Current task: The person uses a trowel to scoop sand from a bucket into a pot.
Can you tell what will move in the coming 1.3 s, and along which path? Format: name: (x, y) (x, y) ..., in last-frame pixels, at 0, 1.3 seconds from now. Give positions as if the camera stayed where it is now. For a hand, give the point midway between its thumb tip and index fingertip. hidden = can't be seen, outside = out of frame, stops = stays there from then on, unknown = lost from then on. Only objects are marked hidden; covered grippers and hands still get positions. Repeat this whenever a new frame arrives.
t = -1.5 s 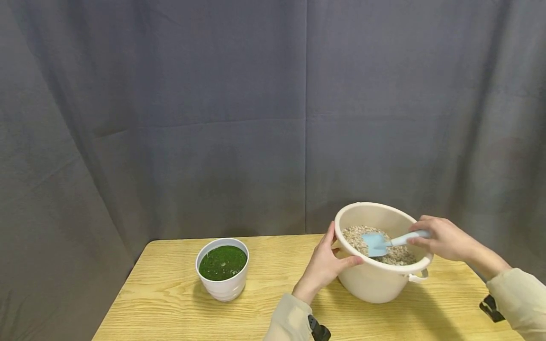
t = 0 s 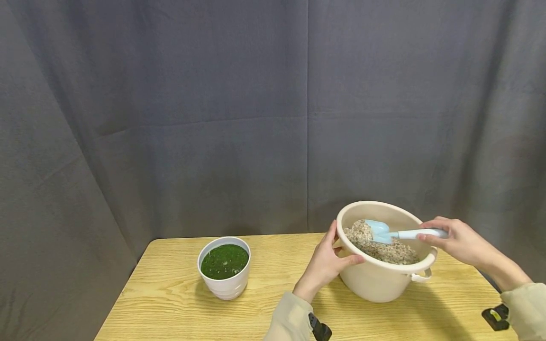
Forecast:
light blue trowel: (393, 235) (388, 225)
left hand: (346, 231) (332, 233)

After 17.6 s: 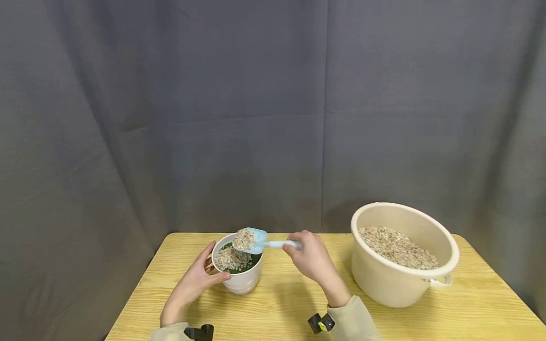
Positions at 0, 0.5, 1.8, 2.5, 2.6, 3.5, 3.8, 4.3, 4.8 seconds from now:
light blue trowel: (264, 244) (253, 247) (251, 246) (251, 244) (251, 244) (256, 242) (256, 240) (257, 237) (259, 234)
right hand: (284, 240) (273, 243) (272, 243) (272, 241) (272, 241) (276, 240) (276, 238) stops

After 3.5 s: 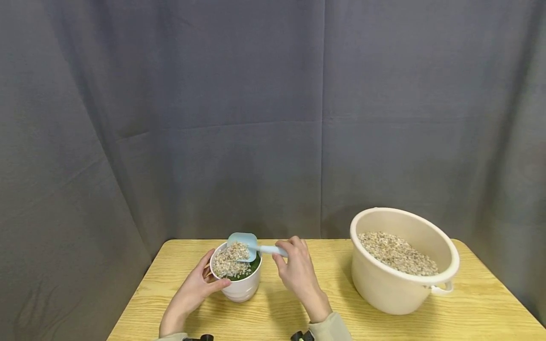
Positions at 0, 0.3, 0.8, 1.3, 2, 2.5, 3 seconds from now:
light blue trowel: (255, 248) (255, 246) (256, 244) (257, 240) (258, 239) (268, 235) (311, 227)
right hand: (275, 245) (275, 244) (276, 243) (277, 241) (278, 240) (289, 240) (330, 230)

